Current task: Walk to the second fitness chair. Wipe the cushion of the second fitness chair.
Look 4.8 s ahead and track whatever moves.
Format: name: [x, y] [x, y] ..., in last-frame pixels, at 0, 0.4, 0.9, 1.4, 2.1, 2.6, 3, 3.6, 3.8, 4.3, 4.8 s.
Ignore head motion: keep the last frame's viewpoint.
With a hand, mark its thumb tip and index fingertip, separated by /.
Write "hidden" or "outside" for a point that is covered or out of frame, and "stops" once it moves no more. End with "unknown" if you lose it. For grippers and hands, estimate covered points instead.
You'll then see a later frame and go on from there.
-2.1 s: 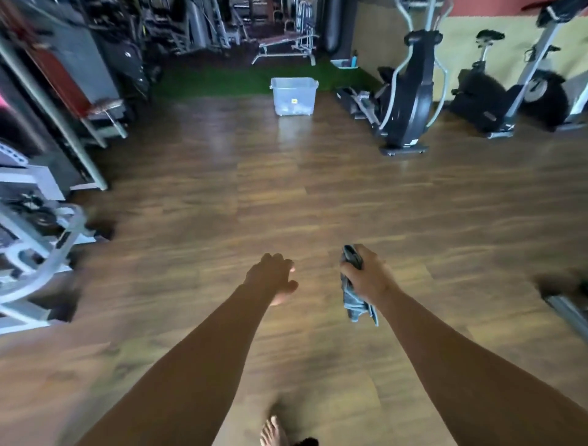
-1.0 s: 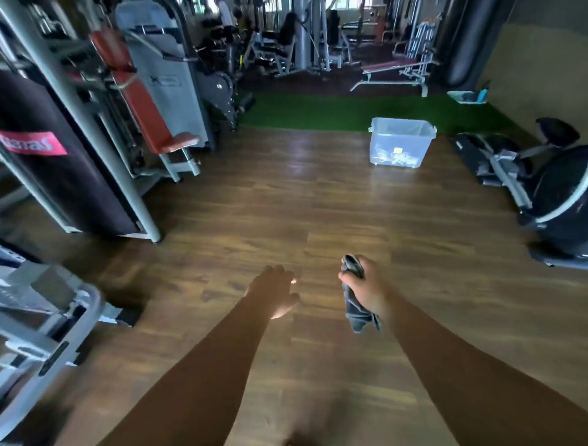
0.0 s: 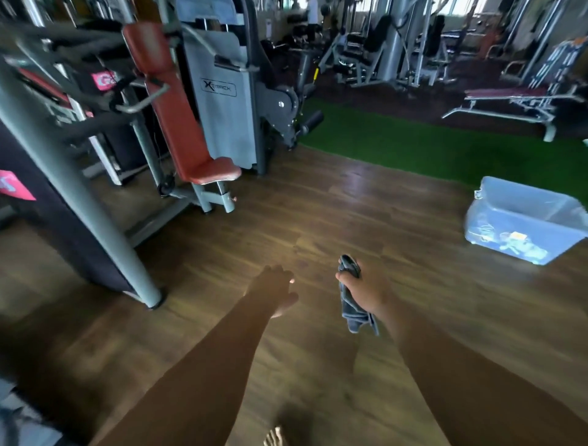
grey cleaning rag: [352, 300] [329, 200] [289, 141] [249, 125] [225, 163] [222, 172] [213, 170] [219, 169] [212, 165] [217, 163] [221, 171]
left hand: [296, 295]/[293, 279] [291, 202]/[289, 196] [263, 149]/[260, 150] [228, 136]/[226, 137] [218, 166]/[212, 166] [209, 171]/[202, 172] stops
right hand: [336, 273]/[347, 280] [320, 185]/[326, 192] [280, 132]/[286, 136] [242, 122]/[243, 119] [218, 161]/[219, 160] [220, 170]/[216, 169] [213, 167]/[210, 165] [219, 167]/[215, 166] [212, 161]/[210, 159] [217, 162]/[216, 158] [221, 170]/[217, 167]

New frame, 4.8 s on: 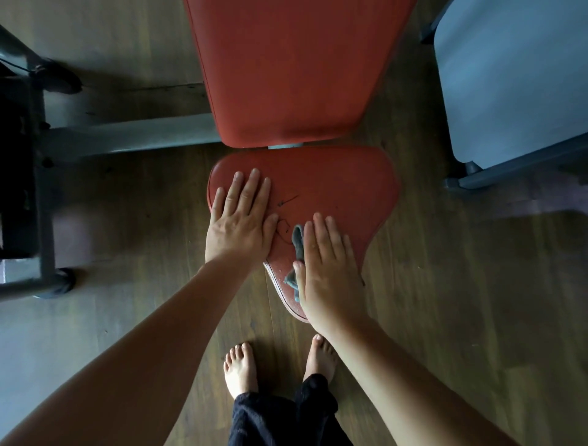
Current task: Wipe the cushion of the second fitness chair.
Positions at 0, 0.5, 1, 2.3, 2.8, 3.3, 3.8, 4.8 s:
grey cleaning rag: [297, 260] [275, 204] [265, 231] [236, 233] [275, 275] [282, 292] [326, 206] [266, 218]
left hand: [272, 212]/[262, 179] [245, 208]/[228, 176] [239, 216]/[218, 186] [239, 239]/[207, 216] [250, 250]/[216, 226] [261, 268]/[237, 237] [286, 255]/[267, 223] [269, 245]/[252, 213]
right hand: [302, 256]/[314, 220] [278, 201]/[282, 164] [266, 227]/[258, 191] [240, 231]/[217, 203] [278, 274]/[259, 241] [286, 290]/[277, 253] [329, 206]/[340, 177] [275, 226]/[272, 192]

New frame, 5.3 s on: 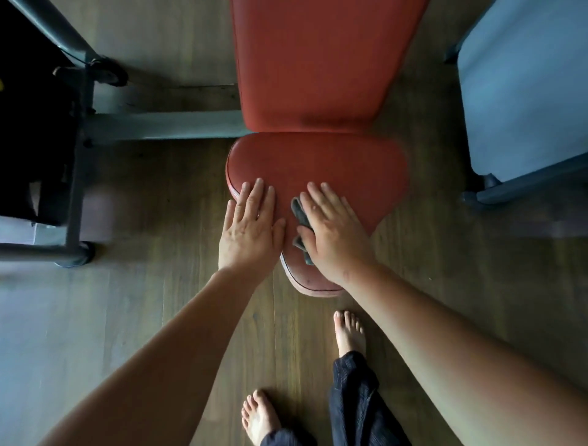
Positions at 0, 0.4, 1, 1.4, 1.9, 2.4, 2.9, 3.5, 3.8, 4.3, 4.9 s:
grey cleaning rag: [300, 228] [304, 191] [321, 218] [387, 228] [353, 275] [351, 275] [388, 202] [370, 227] [350, 280] [358, 257] [349, 270]
left hand: [279, 217]/[267, 187] [295, 219]/[292, 190] [298, 217]/[295, 191] [352, 225]/[351, 197] [357, 234]/[355, 200] [356, 231]/[354, 199] [352, 224]/[355, 197] [353, 225]/[355, 197] [352, 225]/[355, 197] [352, 224]/[354, 196] [354, 229]/[351, 197]
right hand: [304, 227]/[307, 195] [301, 197]/[311, 167] [313, 222]/[319, 213] [387, 226]/[393, 204] [371, 272]/[384, 243] [370, 269]/[389, 238] [399, 206]/[420, 198] [378, 228]/[398, 205] [365, 280]/[383, 250] [379, 258]/[379, 227] [367, 257]/[365, 238]

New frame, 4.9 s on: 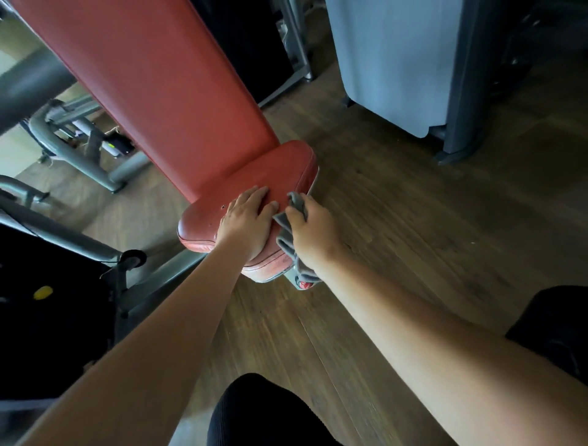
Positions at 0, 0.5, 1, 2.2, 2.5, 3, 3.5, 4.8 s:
grey cleaning rag: [290, 235] [268, 207] [209, 246] [215, 265] [209, 253] [219, 261] [221, 259] [182, 241]
left hand: [273, 201]/[267, 186] [240, 168]/[267, 165] [181, 237]/[192, 221] [209, 272]/[208, 257] [207, 260]/[193, 257] [220, 267]/[205, 264] [221, 266]/[203, 261] [178, 244]/[167, 253]
right hand: [285, 206]/[287, 201] [254, 166]/[240, 153] [192, 213]/[186, 208] [233, 241]/[220, 235] [230, 242]/[218, 235] [232, 239]/[218, 236] [228, 240]/[219, 238] [236, 239]/[219, 238]

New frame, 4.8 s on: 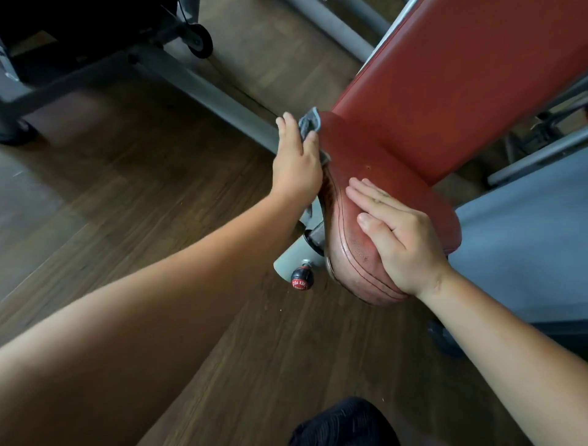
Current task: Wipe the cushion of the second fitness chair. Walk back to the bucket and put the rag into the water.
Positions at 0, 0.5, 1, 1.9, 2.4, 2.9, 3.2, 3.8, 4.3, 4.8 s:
grey cleaning rag: [311, 131] [336, 193] [338, 205] [363, 165] hidden hidden hidden hidden hidden hidden
left hand: [311, 131]/[285, 115] [340, 195]/[329, 165] [337, 208]/[346, 186] [379, 145]/[369, 149] unknown
right hand: [364, 214]/[351, 188] [364, 214]/[353, 187] [364, 215]/[354, 188] [384, 200]/[367, 193] unknown

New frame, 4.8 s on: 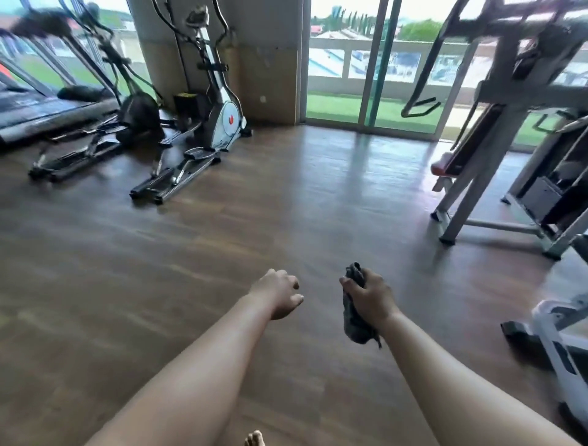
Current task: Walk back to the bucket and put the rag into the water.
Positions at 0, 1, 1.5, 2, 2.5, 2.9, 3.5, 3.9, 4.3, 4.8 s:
grey cleaning rag: [355, 309] [325, 133] [340, 111] [354, 94] [378, 86] [406, 81] [455, 83] [498, 83] [541, 87] outside
left hand: [303, 295]/[296, 286] [304, 138]/[302, 137] [321, 113]/[322, 113] [339, 96]/[339, 96] [368, 87]/[369, 87] [396, 82]/[398, 82] [448, 83]/[452, 83] [491, 85]/[495, 86] [537, 88]/[542, 89] outside
right hand: [344, 280]/[350, 287] [321, 124]/[324, 127] [338, 104]/[341, 106] [353, 88]/[354, 90] [379, 81]/[380, 83] [407, 76]/[408, 78] [459, 78]/[459, 80] [503, 79]/[502, 80] [548, 82]/[547, 84] outside

